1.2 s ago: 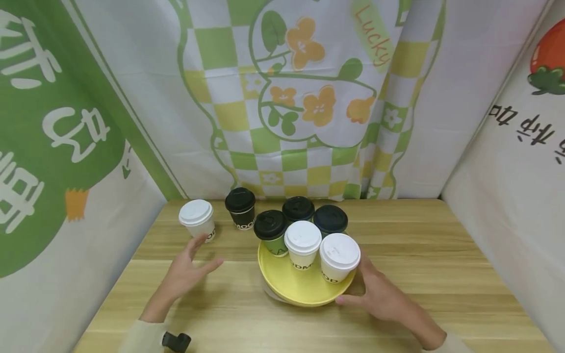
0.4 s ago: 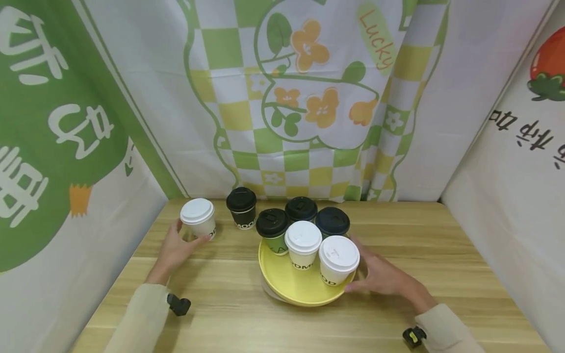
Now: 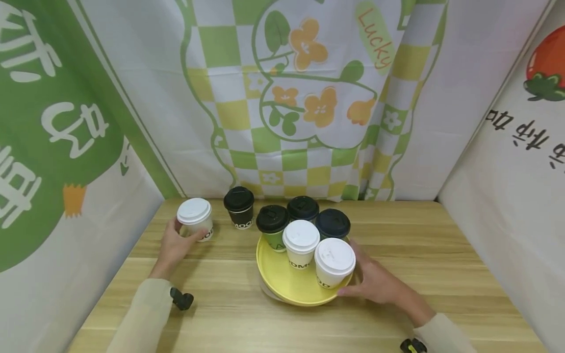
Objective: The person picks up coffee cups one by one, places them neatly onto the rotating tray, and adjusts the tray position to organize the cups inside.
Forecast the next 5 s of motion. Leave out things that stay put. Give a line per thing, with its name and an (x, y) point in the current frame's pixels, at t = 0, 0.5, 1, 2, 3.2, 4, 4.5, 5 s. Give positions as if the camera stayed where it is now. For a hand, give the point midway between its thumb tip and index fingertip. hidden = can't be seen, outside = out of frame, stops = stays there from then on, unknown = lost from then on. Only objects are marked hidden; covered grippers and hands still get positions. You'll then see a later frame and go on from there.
white lidded coffee cup: (196, 219) (196, 219) (196, 219) (236, 225) (264, 233) (269, 236) (271, 236) (285, 220)
left hand: (188, 220) (191, 217) (191, 217) (231, 224) (257, 232) (261, 236) (261, 237) (227, 228)

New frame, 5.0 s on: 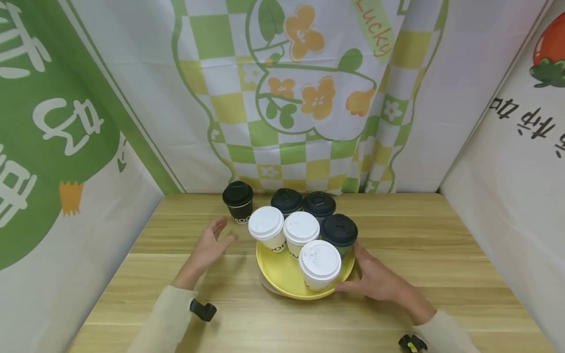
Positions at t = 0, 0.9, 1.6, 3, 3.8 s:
black lidded coffee cup: (238, 202) (238, 202) (237, 204) (254, 229) (265, 241)
left hand: (226, 224) (232, 204) (234, 203) (251, 231) (262, 240)
right hand: (332, 252) (333, 267) (333, 253) (332, 253) unknown

